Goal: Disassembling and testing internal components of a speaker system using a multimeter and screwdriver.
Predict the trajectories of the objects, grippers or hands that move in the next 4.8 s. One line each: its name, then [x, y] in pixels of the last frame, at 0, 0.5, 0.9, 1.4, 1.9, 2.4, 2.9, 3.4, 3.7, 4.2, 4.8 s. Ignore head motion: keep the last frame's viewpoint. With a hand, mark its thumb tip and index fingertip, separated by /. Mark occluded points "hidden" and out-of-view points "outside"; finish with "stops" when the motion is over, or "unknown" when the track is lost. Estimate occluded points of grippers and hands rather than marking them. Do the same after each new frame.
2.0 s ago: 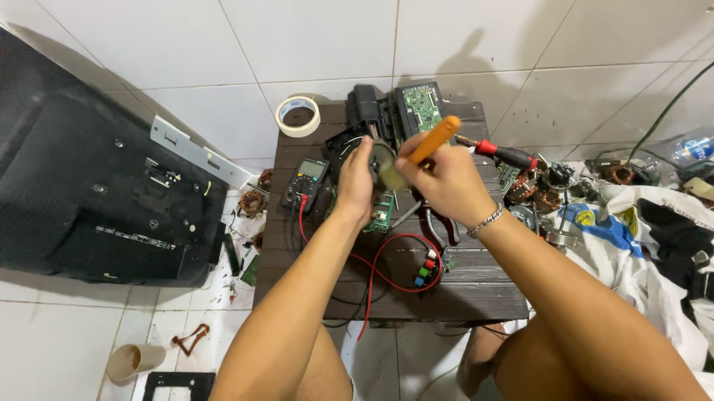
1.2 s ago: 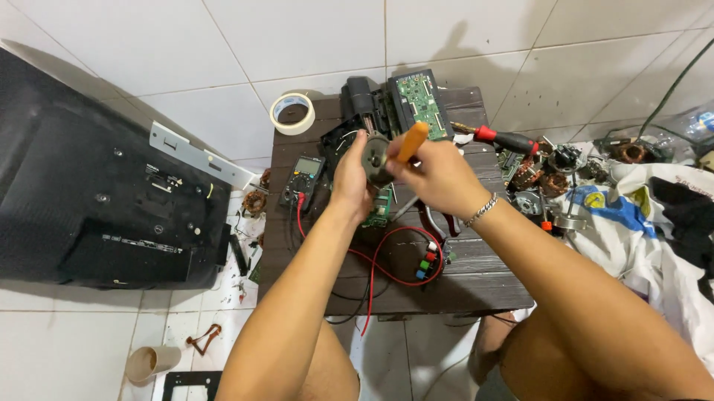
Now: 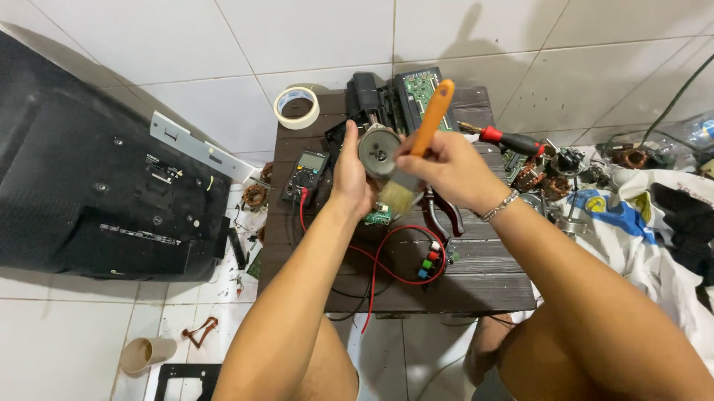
small round speaker driver: [379, 151] [381, 149] [393, 136] [376, 147] [373, 145] [373, 149] [375, 155] [374, 155] [368, 156] [379, 156] [382, 152]
orange-handled paintbrush: [418, 150] [457, 118] [447, 136] [396, 164] [418, 165] [461, 152] [456, 135] [427, 140] [421, 165] [418, 177] [418, 177]
left hand: [347, 122]/[388, 128] [353, 121]/[386, 126] [357, 118]/[385, 115] [336, 114]/[372, 123] [310, 113]/[379, 98] [308, 113]/[383, 102] [320, 116]/[385, 115] [325, 113]/[383, 116] [319, 116]/[375, 122] [345, 121]/[383, 126] [350, 125]/[387, 128]
right hand: [402, 161]/[397, 150] [431, 131]/[425, 131] [420, 137]/[420, 134] [396, 169]/[393, 161] [411, 163]/[406, 164] [446, 141]/[424, 154] [424, 129]/[419, 120] [415, 156]/[428, 165] [420, 184]/[428, 163] [392, 172]/[391, 144] [391, 172]/[395, 149]

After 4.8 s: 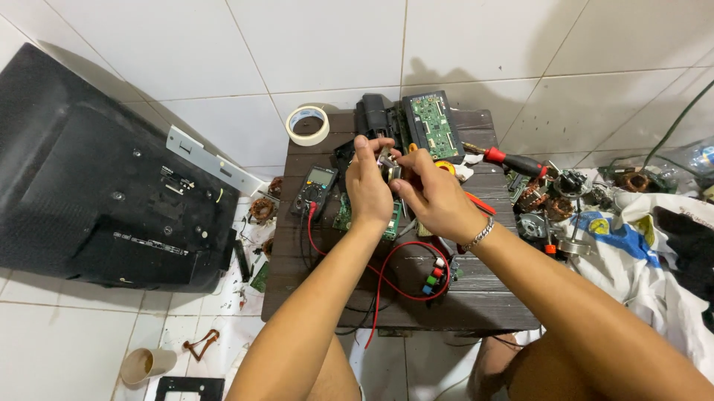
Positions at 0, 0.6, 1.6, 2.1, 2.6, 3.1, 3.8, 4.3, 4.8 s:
small round speaker driver: [388, 167] [409, 155] [401, 215] [410, 214] stops
roll of masking tape: [308, 126] [308, 126] [308, 126] [304, 119] [297, 82] [420, 141] [411, 155] stops
left hand: [359, 140]/[394, 145] [394, 154]/[399, 156] [381, 207]/[372, 213] [317, 139]/[313, 124] [302, 108]/[297, 98] [419, 179]/[416, 164] [423, 188]/[418, 170] [417, 183]/[414, 166] [415, 182]/[415, 166]
right hand: [397, 186]/[400, 164] [431, 149]/[416, 150] [419, 213]/[419, 198] [425, 189]/[427, 171] [433, 184]/[430, 170] [438, 157]/[443, 123] [434, 168]/[433, 152] [431, 168]/[432, 146] [428, 167]/[430, 149]

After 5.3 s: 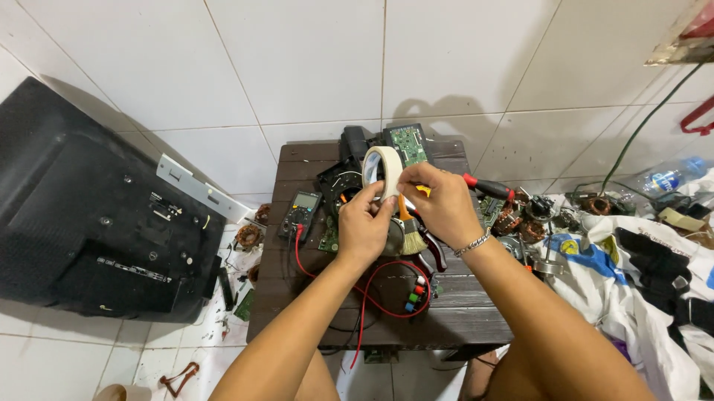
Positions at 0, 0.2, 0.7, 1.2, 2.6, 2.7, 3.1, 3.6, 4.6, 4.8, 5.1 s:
roll of masking tape: [382, 174] [379, 174] [374, 171] [371, 172] [374, 186] [371, 188] [364, 188] [358, 201] [281, 159] [289, 168] [292, 168]
left hand: [391, 204]/[389, 189] [388, 201]/[389, 187] [384, 199]/[385, 185] [387, 200]/[383, 186] [385, 204]/[379, 195] [384, 202]/[376, 196] [385, 205]/[377, 198] [371, 197]/[370, 203] [287, 160]/[280, 160] [300, 173]/[295, 173] [310, 173]/[306, 169]
right hand: [404, 191]/[400, 177] [399, 190]/[398, 170] [394, 188]/[395, 166] [398, 179]/[398, 170] [398, 186]/[398, 184] [398, 185]/[398, 182] [388, 191]/[390, 182] [378, 190]/[378, 192] [438, 161]/[437, 155] [436, 177]/[435, 170] [428, 187]/[426, 179]

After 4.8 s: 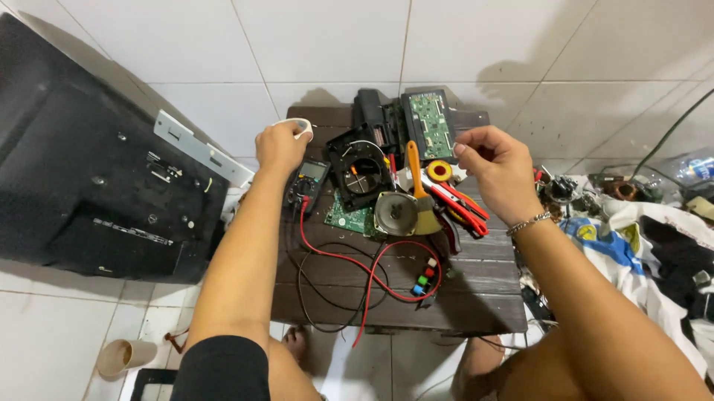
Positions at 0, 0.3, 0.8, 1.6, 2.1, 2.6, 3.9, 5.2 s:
small round speaker driver: [396, 213] [396, 213] [402, 216] [390, 178] [398, 173] [397, 162] [408, 165] [409, 166]
left hand: [306, 136]/[300, 136] [316, 138]/[313, 133] [400, 201]/[397, 190] [367, 156]/[387, 157] [377, 148]/[389, 147] [380, 142]/[398, 136] [420, 149]/[405, 137] [425, 151]/[407, 142]
right hand: [460, 149]/[460, 141] [450, 161]/[448, 151] [453, 163]/[450, 152] [448, 174]/[446, 170] [434, 157]/[434, 157] [439, 147]/[438, 145] [453, 135]/[449, 127] [446, 142]/[443, 135]

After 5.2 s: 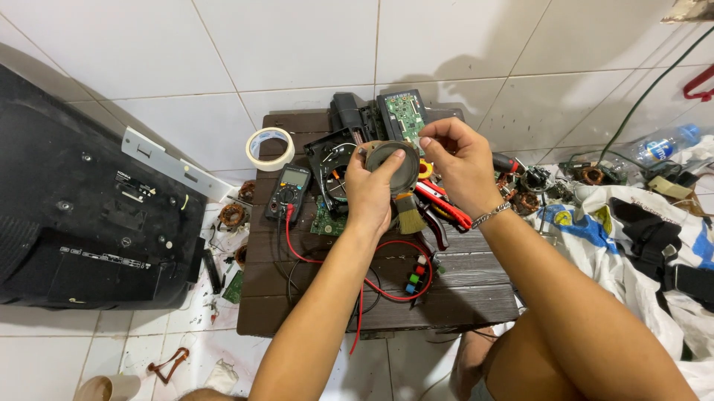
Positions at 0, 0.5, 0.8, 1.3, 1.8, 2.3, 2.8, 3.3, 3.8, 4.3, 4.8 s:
small piece of masking tape: [423, 145] [412, 142] [407, 148] [401, 153] [402, 154] [401, 155] [399, 154] [401, 155] [402, 155] hidden hidden
right hand: [425, 142]/[422, 136] [422, 146]/[417, 135] [414, 151]/[412, 143] [410, 152]/[417, 134] [410, 155]/[424, 141] [409, 155]/[420, 144] [410, 159]/[420, 141] stops

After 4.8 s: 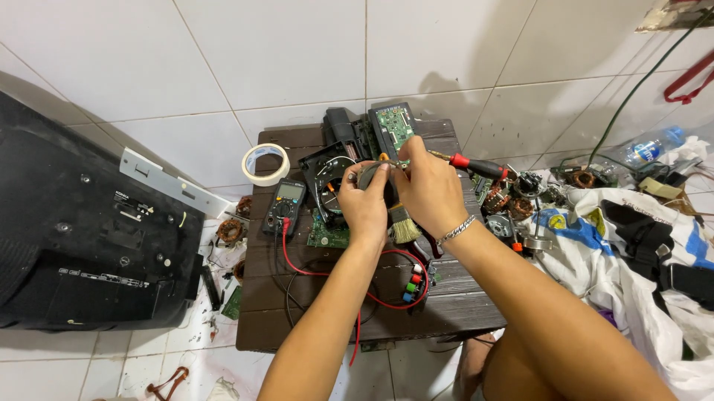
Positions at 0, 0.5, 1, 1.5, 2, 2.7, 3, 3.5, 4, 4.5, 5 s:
small round speaker driver: [377, 180] [381, 183] [379, 183] [383, 181] [407, 181] [387, 162] [375, 170] [384, 160] [388, 179] [375, 207] [375, 208]
small piece of masking tape: hidden hidden hidden hidden hidden [391, 144] [383, 153] [387, 140] [396, 163] [382, 193] hidden
left hand: [389, 165]/[376, 163] [387, 166]/[375, 164] [387, 165]/[374, 164] [390, 165]/[379, 162] [396, 153]/[404, 158] [362, 123]/[377, 135] [352, 139]/[366, 150] [364, 131]/[371, 139] [349, 149]/[344, 149] [272, 179]/[269, 172] [271, 177]/[271, 175]
right hand: [400, 174]/[405, 157] [395, 171]/[402, 163] [392, 169]/[395, 167] [399, 167]/[403, 162] [416, 169]/[422, 165] [401, 144]/[397, 138] [397, 148]/[391, 142] [402, 147]/[394, 139] [399, 164]/[399, 162] [383, 197]/[387, 191] [383, 197]/[389, 189]

